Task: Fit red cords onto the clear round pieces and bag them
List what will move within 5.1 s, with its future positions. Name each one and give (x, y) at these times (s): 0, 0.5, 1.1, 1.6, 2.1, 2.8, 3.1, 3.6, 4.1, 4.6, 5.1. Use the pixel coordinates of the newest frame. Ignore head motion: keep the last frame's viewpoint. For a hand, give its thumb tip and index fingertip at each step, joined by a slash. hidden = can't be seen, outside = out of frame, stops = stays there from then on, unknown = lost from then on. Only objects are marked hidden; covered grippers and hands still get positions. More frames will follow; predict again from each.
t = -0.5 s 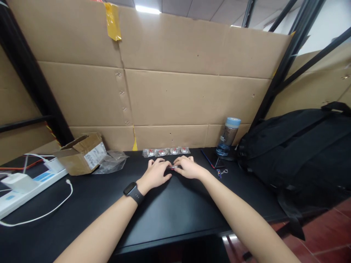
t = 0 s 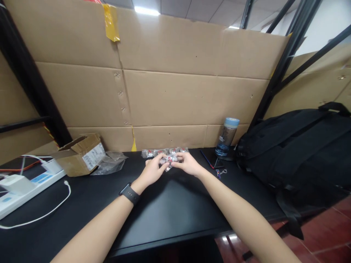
small clear bag of round pieces: (171, 159) (194, 148) (182, 147) (180, 150) (183, 150) stops
shiny round piece: hidden (191, 165) (191, 165) (191, 165) (191, 164) (176, 155) (171, 157) (169, 158) stops
short red cord: hidden hidden hidden hidden (160, 169) (165, 160) stops
left hand: (169, 163)/(168, 159) (161, 165)/(162, 168) (163, 169)/(164, 172) (155, 164)/(156, 165) (156, 167)/(158, 169) (166, 162)/(166, 162) stops
right hand: (171, 165)/(170, 161) (195, 150)/(194, 148) (185, 149)/(181, 149) (185, 155)/(180, 153) (193, 170)/(187, 162) (176, 162)/(175, 150) (171, 165)/(172, 151) (169, 168)/(169, 154) (168, 165)/(170, 155) stops

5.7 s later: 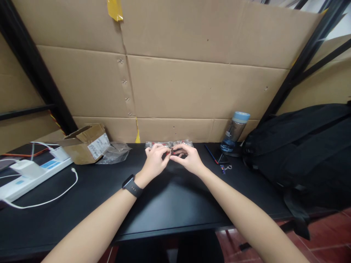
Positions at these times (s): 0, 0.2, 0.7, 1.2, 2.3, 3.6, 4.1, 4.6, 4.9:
shiny round piece: (171, 152) (171, 153) (174, 162) (181, 164) stops
shiny round piece: hidden hidden hidden hidden (196, 157) (171, 152) (171, 155) (172, 168) (171, 167)
short red cord: (171, 153) (171, 153) (176, 158) (181, 159) (181, 159) hidden hidden hidden (181, 160)
short red cord: hidden hidden hidden hidden (163, 155) (169, 153) (172, 154) (173, 163) (170, 164)
left hand: (169, 155)/(170, 155) (170, 154)/(170, 157) (165, 151)/(166, 154) (151, 160)/(150, 163) (163, 155)/(159, 157) (170, 153)/(171, 154) (172, 151)/(173, 157) (174, 166)/(172, 170) (171, 163)/(171, 167)
right hand: (171, 158)/(173, 151) (175, 153)/(171, 152) (178, 158)/(177, 160) (190, 157)/(186, 154) (199, 163)/(193, 156) (171, 160)/(173, 149) (175, 155)/(174, 156) (175, 162)/(174, 162) (182, 162)/(181, 160)

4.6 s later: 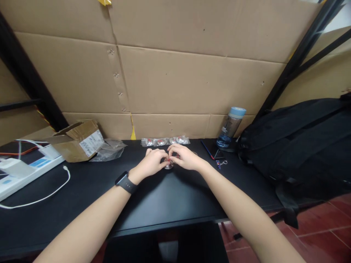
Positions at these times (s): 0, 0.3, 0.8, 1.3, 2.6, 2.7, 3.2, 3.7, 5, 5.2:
shiny round piece: (177, 160) (176, 160) (177, 160) (174, 150) (173, 145) (174, 145) (178, 140) (185, 148) (172, 162) (172, 163)
shiny round piece: (168, 164) (168, 163) (167, 159) (166, 149) (172, 145) (173, 145) (177, 140) (184, 149) (171, 162) (170, 163)
short red cord: hidden (178, 156) (179, 157) (177, 150) (168, 146) (169, 145) (175, 140) (187, 148) (175, 159) hidden
short red cord: (169, 159) (167, 160) (165, 157) (165, 149) hidden hidden hidden hidden hidden hidden
small clear plastic bag: hidden hidden hidden hidden hidden hidden (152, 137) (173, 159) (169, 157) (170, 158)
left hand: (170, 162)/(168, 166) (167, 159)/(168, 163) (164, 156)/(166, 160) (165, 147)/(165, 150) (133, 149)/(129, 150) (131, 149)/(126, 150) (145, 136)/(148, 133) (167, 157)/(171, 154) (171, 168)/(172, 159) (171, 168)/(173, 159)
right hand: (172, 158)/(171, 158) (179, 158)/(178, 156) (180, 158)/(179, 160) (179, 150)/(179, 152) (173, 146)/(172, 140) (173, 146)/(172, 140) (180, 140)/(179, 134) (184, 154)/(179, 147) (175, 159)/(174, 159) (178, 166)/(177, 166)

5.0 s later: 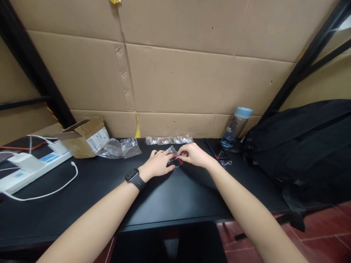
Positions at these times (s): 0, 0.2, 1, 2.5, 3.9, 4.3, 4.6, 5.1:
small clear plastic bag: (173, 156) (174, 157) (174, 158) (176, 156) (175, 137) (188, 139) (190, 139) (190, 139)
left hand: (175, 167)/(176, 159) (175, 167)/(177, 158) (173, 167)/(175, 149) (169, 156)/(169, 157) (159, 162)/(159, 161) (159, 159)/(159, 162) (155, 163)/(156, 161) (161, 157)/(160, 158)
right hand: (179, 159)/(178, 159) (182, 165)/(181, 165) (171, 156)/(177, 153) (179, 159)/(172, 155) (176, 142)/(177, 140) (188, 147)/(188, 143) (198, 160)/(193, 153) (196, 153)/(193, 147)

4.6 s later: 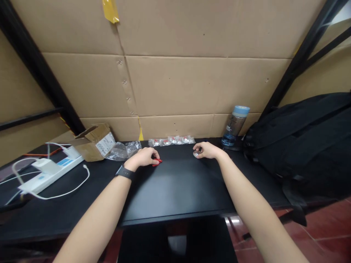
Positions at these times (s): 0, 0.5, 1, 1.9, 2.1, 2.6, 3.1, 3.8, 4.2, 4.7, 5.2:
shiny round piece: (197, 153) (197, 148) (178, 148) (172, 149) (172, 149) (173, 151) (175, 153) (175, 152) (175, 154) (176, 154) (175, 158)
short red cord: (160, 161) (163, 156) (169, 149) (170, 150) (171, 150) (173, 151) (174, 152) (175, 153) (175, 154) stops
left hand: (158, 163)/(159, 162) (163, 157)/(162, 158) (171, 151)/(168, 151) (171, 151)/(171, 152) (171, 150)/(171, 151) (172, 152)/(173, 153) (172, 155)/(174, 155) (172, 153)/(173, 155) (172, 155)/(175, 154) (177, 160)/(178, 153) (175, 162)/(177, 159)
right hand: (199, 159)/(194, 152) (196, 152)/(194, 147) (179, 155)/(177, 145) (173, 156)/(173, 146) (173, 155)/(175, 150) (176, 152)/(173, 154) (177, 155)/(177, 156) (176, 154)/(175, 156) (178, 156)/(178, 157) (179, 156)/(179, 157) (177, 160)/(179, 161)

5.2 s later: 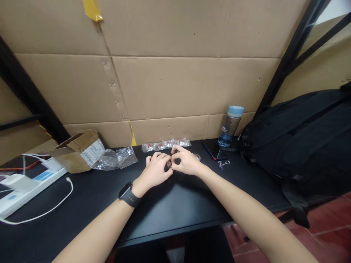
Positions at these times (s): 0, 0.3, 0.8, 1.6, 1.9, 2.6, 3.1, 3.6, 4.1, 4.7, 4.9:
shiny round piece: (169, 164) (169, 164) (169, 165) (181, 168) stops
short red cord: (170, 162) (170, 163) (175, 163) (183, 162) (183, 162) (183, 162) hidden hidden hidden hidden hidden
shiny round piece: (197, 157) (197, 157) (197, 157) (195, 156) (194, 155) (175, 150) (166, 155) (165, 155) (166, 155) (172, 159) (171, 170)
short red cord: hidden hidden hidden hidden (159, 166) (166, 152) (165, 155) (165, 154) (168, 155) (174, 155) (171, 164)
left hand: (170, 168)/(172, 165) (170, 170)/(170, 167) (169, 170)/(170, 166) (154, 163)/(156, 165) (156, 166)/(156, 167) (166, 153)/(167, 153) (166, 155)/(167, 157) (166, 155)/(166, 158) (167, 152)/(170, 153) (168, 156)/(172, 154) (170, 162)/(171, 164)
right hand: (171, 165)/(174, 166) (172, 165)/(175, 166) (171, 165)/(174, 167) (188, 160)/(185, 157) (196, 162)/(191, 156) (177, 158)/(175, 146) (168, 162)/(168, 150) (169, 158)/(166, 157) (171, 155)/(169, 157) (175, 153)/(174, 156) (174, 157)/(173, 159)

